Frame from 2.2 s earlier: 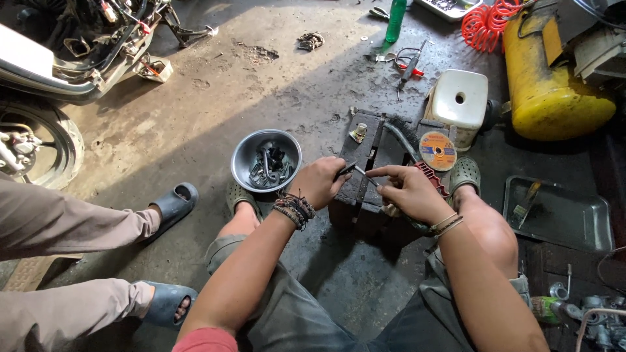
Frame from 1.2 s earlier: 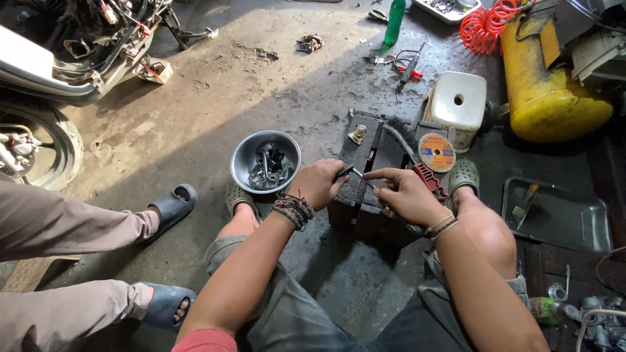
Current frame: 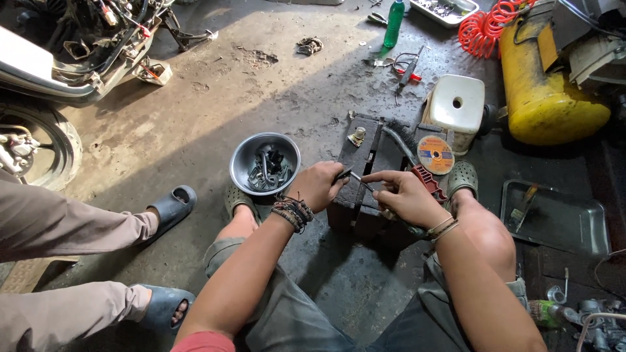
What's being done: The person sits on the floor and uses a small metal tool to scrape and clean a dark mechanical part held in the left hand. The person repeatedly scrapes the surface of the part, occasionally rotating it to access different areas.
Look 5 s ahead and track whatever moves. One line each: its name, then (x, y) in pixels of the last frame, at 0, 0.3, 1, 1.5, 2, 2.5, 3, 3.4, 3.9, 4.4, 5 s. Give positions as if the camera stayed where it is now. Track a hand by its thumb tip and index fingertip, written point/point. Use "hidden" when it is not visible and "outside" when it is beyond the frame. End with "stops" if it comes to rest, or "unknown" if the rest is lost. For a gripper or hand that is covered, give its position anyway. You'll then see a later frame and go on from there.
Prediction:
dark round mechanical part: (343, 175) (344, 175) (343, 176) (344, 176) (345, 176) (340, 159) (339, 161) (347, 171) (346, 171) (346, 175) (347, 177)
metal scraper with dark green handle: (373, 191) (372, 192) (370, 192) (372, 191) (375, 192) (428, 187) (394, 187) (371, 191) (370, 190) (372, 194) (375, 192)
left hand: (345, 180)/(338, 181) (346, 182)/(338, 181) (345, 183)/(337, 181) (347, 182)/(339, 182) (348, 183)/(339, 182) (333, 150)/(339, 150) (347, 164)/(337, 158) (351, 183)/(343, 175) (348, 182)/(342, 174) (347, 185)/(342, 177) (345, 187)/(341, 179)
right hand: (377, 195)/(363, 182) (376, 196)/(361, 181) (376, 196)/(363, 184) (377, 195)/(364, 183) (378, 195)/(365, 183) (423, 161)/(413, 138) (388, 180)/(378, 159) (375, 194)/(362, 180) (375, 195)/(362, 180) (378, 195)/(365, 183) (379, 197)/(366, 185)

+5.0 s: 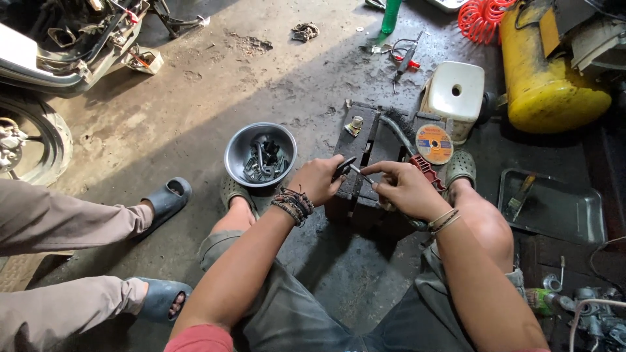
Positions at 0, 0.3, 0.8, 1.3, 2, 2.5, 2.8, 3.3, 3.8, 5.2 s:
dark round mechanical part: (343, 167) (344, 167) (343, 167) (341, 159) (345, 158) (345, 162) (344, 162) (345, 163) (347, 169) (347, 179)
metal scraper with dark green handle: (373, 183) (371, 184) (374, 182) (383, 173) (372, 173) (373, 178) (372, 176) (372, 179) (371, 175) (374, 182)
left hand: (342, 178)/(338, 170) (342, 178)/(339, 169) (342, 178)/(340, 168) (345, 172)/(336, 157) (347, 164)/(347, 156) (343, 171)/(345, 155) (342, 171)/(345, 155) (343, 172)/(346, 157) (347, 172)/(349, 160) (346, 181)/(349, 173)
right hand: (376, 188)/(363, 176) (376, 188)/(362, 176) (377, 187)/(363, 175) (384, 174)/(371, 156) (375, 177)/(362, 160) (378, 180)/(366, 167) (378, 180)/(364, 167) (379, 181)/(366, 167) (375, 180)/(363, 165) (377, 188)/(366, 174)

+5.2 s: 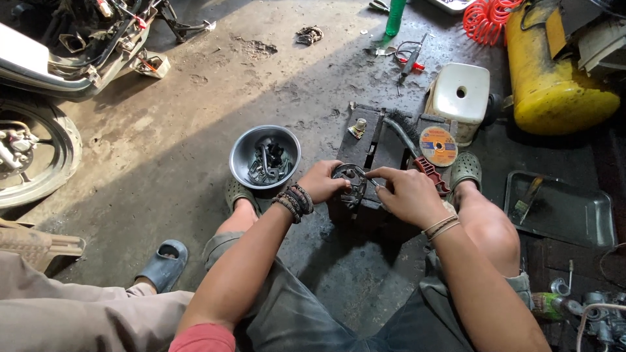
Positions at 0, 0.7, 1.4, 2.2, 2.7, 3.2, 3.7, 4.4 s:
dark round mechanical part: (350, 182) (347, 182) (345, 179) (347, 171) stops
left hand: (350, 184)/(352, 175) (344, 185)/(347, 179) (344, 182)/(341, 176) (345, 180)/(346, 166) (347, 175)/(351, 157) stops

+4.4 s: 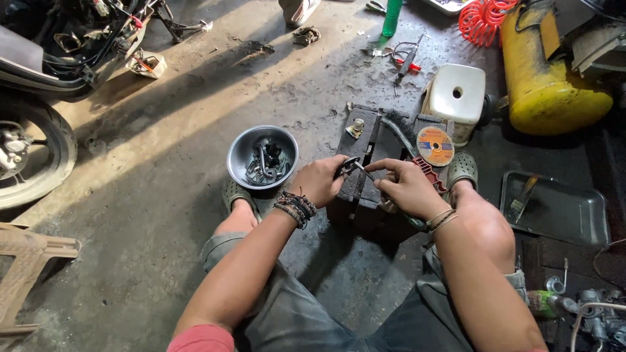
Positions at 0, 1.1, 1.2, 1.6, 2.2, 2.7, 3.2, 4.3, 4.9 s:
dark round mechanical part: (345, 166) (345, 168) (345, 167) (345, 167) (346, 172) (343, 178) (343, 185) (339, 183) (337, 180)
left hand: (345, 177)/(348, 159) (344, 178)/(347, 161) (344, 177)/(347, 160) (344, 177)/(347, 160) (349, 168)/(346, 157) (344, 171)/(342, 160) (343, 178)/(344, 168) (340, 182)/(336, 176) (337, 180)/(333, 175)

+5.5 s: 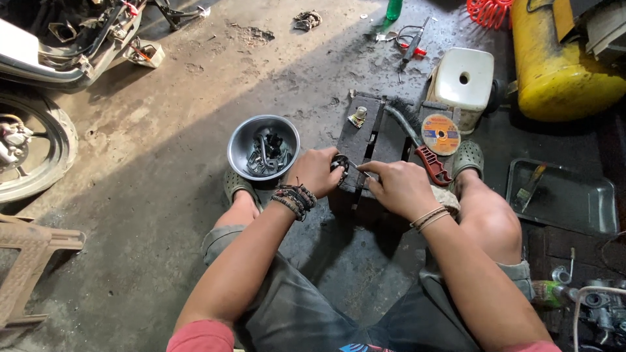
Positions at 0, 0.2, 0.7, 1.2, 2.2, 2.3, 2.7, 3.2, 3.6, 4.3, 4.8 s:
metal scraper with dark green handle: (369, 176) (369, 177) (368, 177) (382, 161) (375, 171) (376, 170) (376, 171) (383, 160) (377, 163) (371, 175) (366, 179)
left hand: (340, 168)/(336, 163) (341, 169)/(336, 163) (340, 171)/(336, 165) (343, 168)/(340, 151) (343, 167)/(346, 151) (342, 166)/(346, 149) (341, 167)/(345, 150) (345, 158)/(344, 145) (347, 158)/(345, 146) (344, 172)/(342, 160) (342, 174)/(338, 168)
right hand: (370, 181)/(363, 169) (369, 182)/(363, 172) (369, 183)/(361, 170) (387, 168)/(377, 151) (380, 176)/(365, 163) (383, 172)/(369, 160) (381, 173)/(368, 161) (388, 164)/(376, 149) (383, 169)/(371, 153) (373, 180)/(365, 167) (368, 184)/(359, 174)

